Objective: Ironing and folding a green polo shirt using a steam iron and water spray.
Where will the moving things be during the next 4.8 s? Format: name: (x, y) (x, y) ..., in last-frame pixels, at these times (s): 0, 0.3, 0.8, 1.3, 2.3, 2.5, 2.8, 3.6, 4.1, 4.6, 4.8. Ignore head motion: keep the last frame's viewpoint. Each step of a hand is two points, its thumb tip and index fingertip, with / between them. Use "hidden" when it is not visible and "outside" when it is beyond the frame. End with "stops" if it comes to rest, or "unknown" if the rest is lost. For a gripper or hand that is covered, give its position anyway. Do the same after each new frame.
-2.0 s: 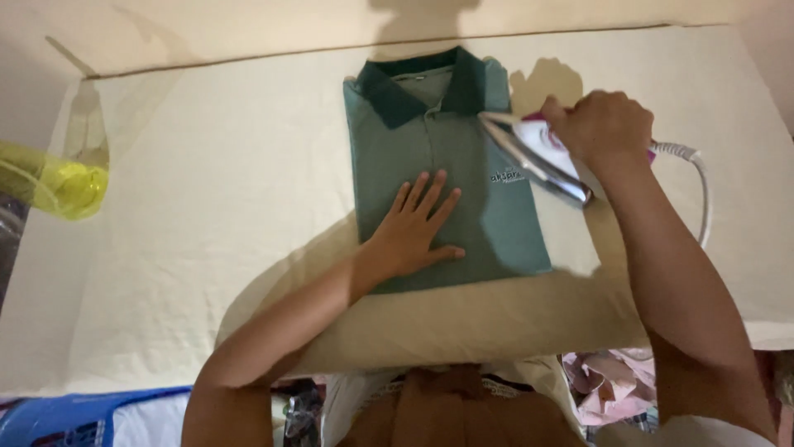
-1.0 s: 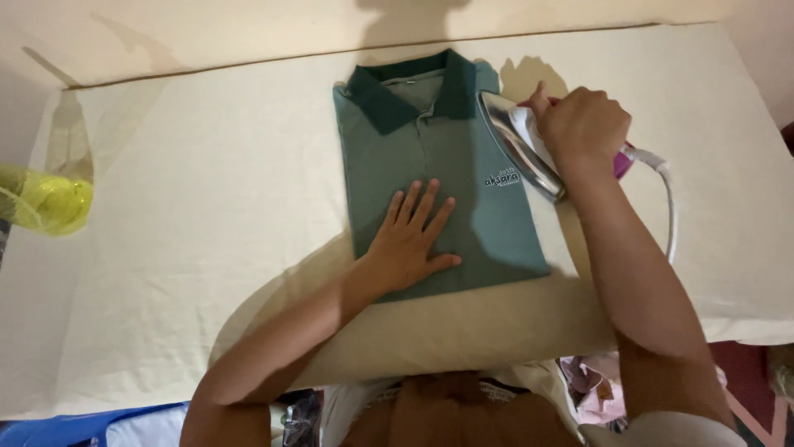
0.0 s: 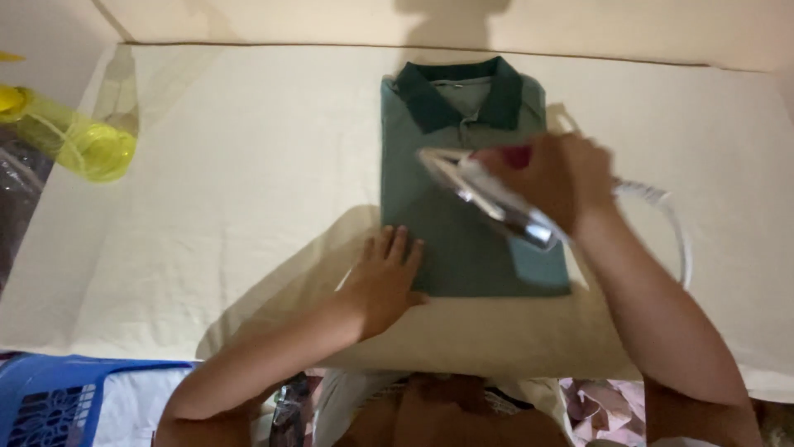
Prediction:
white and magenta steam iron: (506, 189) (455, 173) (432, 194) (462, 165) (436, 140) (433, 127) (433, 133) (425, 208) (446, 292) (480, 192) (460, 209)
left hand: (428, 298)/(421, 246) (400, 290)/(398, 250) (367, 299)/(374, 279) (372, 98)/(362, 96) (382, 71)/(367, 80) (372, 62)/(372, 78) (377, 63)/(368, 78) (376, 76)/(366, 82) (377, 74)/(369, 82) (389, 71)/(371, 82) (387, 77)/(372, 83)
right hand: (478, 154)/(522, 188) (422, 143)/(468, 151) (392, 176)/(440, 181) (425, 134)/(477, 150) (403, 99)/(445, 119) (401, 83)/(433, 97) (400, 91)/(433, 113) (381, 193)/(428, 197) (408, 316)/(453, 293) (451, 191)/(493, 186) (417, 206)/(464, 198)

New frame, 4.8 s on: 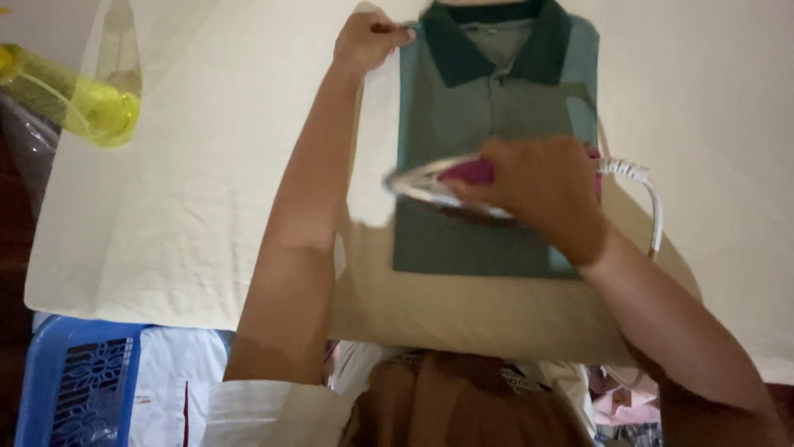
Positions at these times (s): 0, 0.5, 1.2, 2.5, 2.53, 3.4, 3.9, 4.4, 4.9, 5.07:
white and magenta steam iron: (494, 185) (474, 241) (473, 195) (485, 247) (485, 253) (546, 224) (596, 256) (629, 190) (662, 130) (719, 127)
left hand: (413, 32)/(396, 39) (415, 53)/(396, 41) (412, 53)/(393, 43) (384, 157)/(394, 121) (381, 162)/(394, 129) (421, 206)/(435, 159) (417, 259)/(432, 153) (477, 220)/(470, 151) (499, 213)/(495, 155) (499, 216)/(497, 159)
right hand: (446, 181)/(499, 173) (430, 270)/(479, 243) (428, 202)/(486, 192) (431, 262)/(494, 260) (429, 272)/(495, 272) (528, 229)/(578, 226) (586, 272)/(624, 258) (613, 162)/(648, 188) (638, 75)/(685, 132) (706, 71)/(759, 121)

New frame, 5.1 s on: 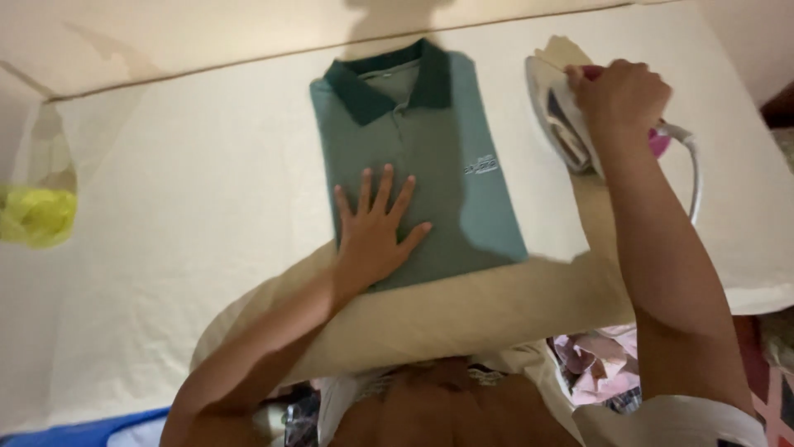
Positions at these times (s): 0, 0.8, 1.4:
white and magenta steam iron: (588, 112) outside outside
left hand: (427, 228)/(412, 178) (427, 234)/(409, 182) (413, 271)/(423, 248)
right hand: (567, 69)/(619, 101) outside (702, 174)/(705, 187)

